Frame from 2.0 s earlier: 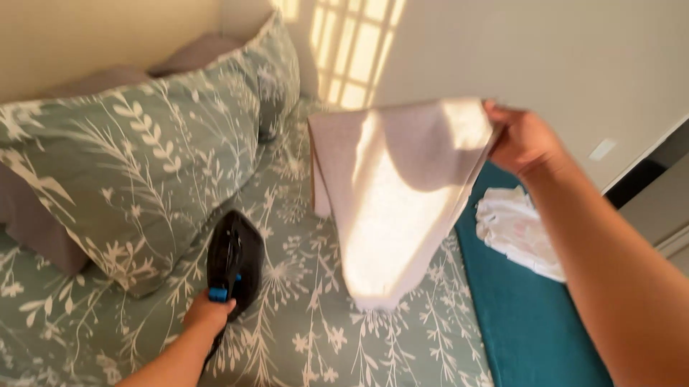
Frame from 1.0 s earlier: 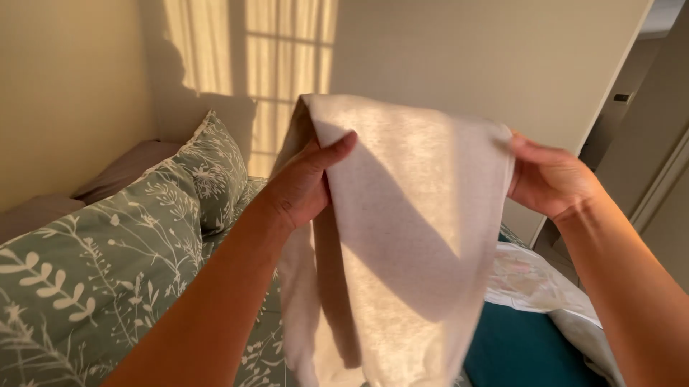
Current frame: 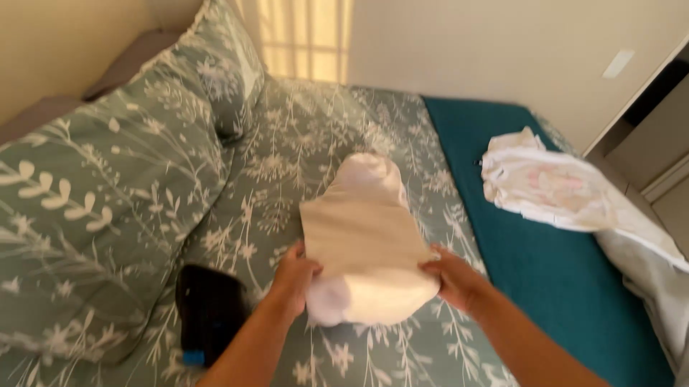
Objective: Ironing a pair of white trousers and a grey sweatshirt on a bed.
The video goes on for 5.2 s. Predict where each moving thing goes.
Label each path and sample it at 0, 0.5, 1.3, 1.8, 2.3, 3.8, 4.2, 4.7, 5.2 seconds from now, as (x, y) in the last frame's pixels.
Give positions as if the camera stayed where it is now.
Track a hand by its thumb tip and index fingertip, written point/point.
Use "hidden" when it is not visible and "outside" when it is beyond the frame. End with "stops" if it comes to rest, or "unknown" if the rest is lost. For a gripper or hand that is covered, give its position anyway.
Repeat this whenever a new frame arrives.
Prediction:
black and blue iron: (210, 314) (210, 314) (221, 311) (290, 302) (340, 308) (258, 258) (203, 308) (214, 303) (214, 303)
white trousers: (366, 245) (370, 256) (364, 308) (364, 308) (364, 308) (356, 297) (355, 302) (351, 302) (355, 263)
left hand: (319, 261)/(314, 235) (336, 328)/(337, 288) (231, 368)/(192, 365) (301, 292)/(296, 302) (342, 274)/(336, 296) (260, 288)/(257, 282) (210, 349)/(203, 335) (254, 330)/(279, 353) (272, 300)/(271, 307)
right hand: (422, 261)/(413, 241) (425, 324)/(417, 295) outside (400, 341)/(411, 336) (414, 347)/(415, 350) outside (383, 358)/(370, 369) (393, 358)/(370, 346) (405, 265)/(403, 268)

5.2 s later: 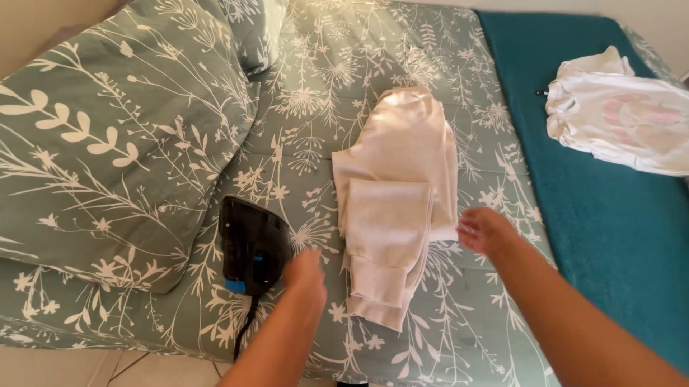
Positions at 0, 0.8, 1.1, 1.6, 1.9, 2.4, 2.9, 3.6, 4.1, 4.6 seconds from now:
black and blue iron: (254, 245) (368, 298) (426, 296) (386, 296) (402, 282) (293, 229) (292, 273) (271, 256) stops
white trousers: (395, 204) (395, 204) (395, 204) (395, 204) (395, 204) (404, 219) (469, 305) outside outside outside
left hand: (315, 248)/(313, 254) (393, 284)/(373, 278) (466, 308)/(437, 293) (404, 314)/(386, 294) (424, 297)/(407, 281) (296, 272)/(289, 251) (290, 313)/(276, 320) outside unknown
right hand: (466, 215)/(463, 217) (452, 366)/(456, 359) (488, 373)/(493, 367) (515, 356)/(520, 351) (511, 308)/(517, 307) (425, 260)/(449, 269) (515, 337)/(501, 309) unknown

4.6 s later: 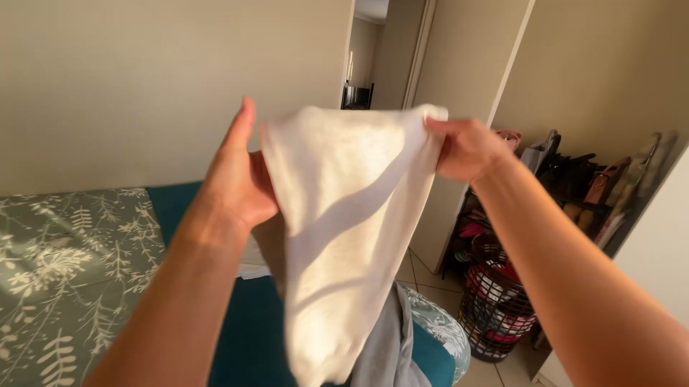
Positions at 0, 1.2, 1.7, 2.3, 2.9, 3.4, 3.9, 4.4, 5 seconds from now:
white trousers: (344, 226) (306, 130) (290, 238) stops
grey sweatshirt: (388, 344) (388, 344) (381, 310) (360, 288) outside outside outside (149, 378) (58, 277)
left hand: (273, 110)/(310, 119) (267, 115)/(260, 104) (283, 314)/(284, 313) (318, 363)/(301, 358) outside outside outside outside unknown
right hand: (428, 117)/(414, 119) (368, 123)/(367, 118) (410, 309)/(406, 304) (361, 295)/(353, 295) outside outside outside (204, 326)/(199, 330) (105, 123)/(102, 127)

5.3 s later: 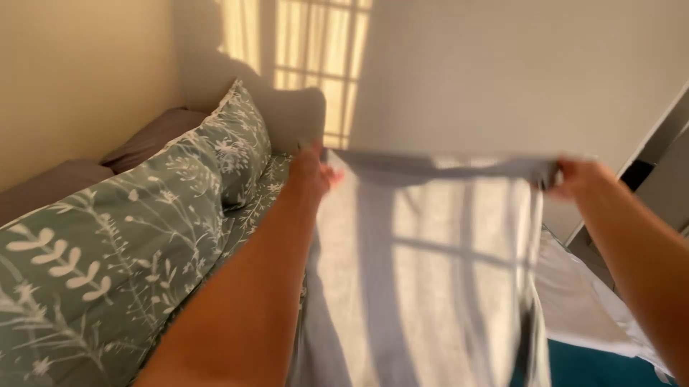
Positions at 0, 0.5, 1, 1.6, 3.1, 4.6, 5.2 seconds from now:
black and blue iron: (205, 378) (205, 378) (205, 378) (205, 378) (291, 338) (412, 364) (410, 374)
grey sweatshirt: (425, 269) (432, 137) (366, 337) (362, 350) stops
left hand: (325, 139)/(331, 140) (290, 99)/(297, 93) outside outside (298, 302)/(295, 322) (428, 327)/(422, 349) (435, 345)/(418, 363)
right hand: (564, 150)/(554, 147) (593, 122)/(581, 118) outside outside (457, 372)/outside (448, 374)/(451, 383) outside

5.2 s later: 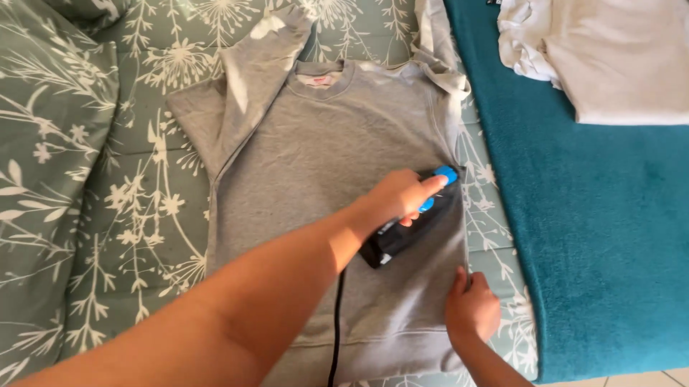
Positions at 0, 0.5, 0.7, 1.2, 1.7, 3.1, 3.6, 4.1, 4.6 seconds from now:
black and blue iron: (411, 218) (382, 312) (430, 303) (230, 329) (370, 360) (331, 313) (254, 255) (307, 298) (269, 309)
left hand: (444, 179)/(421, 205) (400, 278)/(379, 304) (469, 280)/(435, 303) (246, 308)/(210, 331) (396, 362)/(346, 356) (349, 278)/(341, 291) (265, 214)/(250, 241) (332, 289)/(296, 288) (276, 272)/(276, 301)
right hand: (461, 268)/(465, 287) (479, 287)/(483, 306) (475, 322)/(481, 334) (485, 325)/(492, 340) (512, 337)/(513, 350) (459, 299)/(476, 282) (332, 375)/(315, 353) (320, 376)/(317, 371) (410, 286)/(411, 271)

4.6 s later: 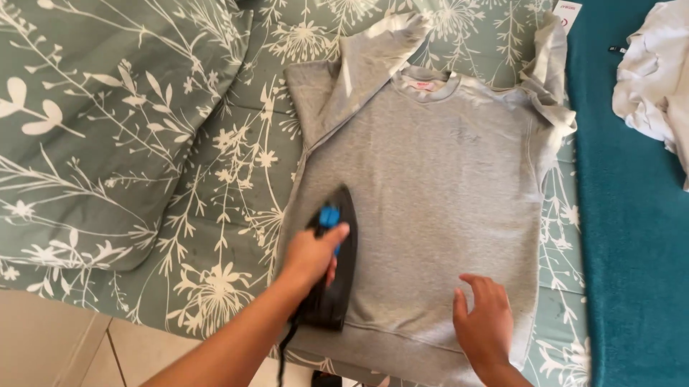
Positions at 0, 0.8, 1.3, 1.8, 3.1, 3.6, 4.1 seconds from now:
black and blue iron: (327, 260) (311, 235) (408, 331) (271, 324) (224, 229) (226, 219) (226, 219)
grey sweatshirt: (420, 215) (420, 215) (420, 215) (420, 215) (420, 215) (420, 218) (399, 239)
left hand: (347, 230)/(334, 256) (332, 197)/(318, 225) (450, 338)/(407, 335) (291, 284)/(274, 313) (224, 286)/(215, 275) (285, 283)/(273, 282) (229, 299)/(186, 286)
right hand: (457, 292)/(461, 280) (488, 315)/(525, 306) (507, 303)/(535, 303) (495, 327)/(522, 323) (489, 329)/(515, 315) (550, 310)/(552, 320) unknown

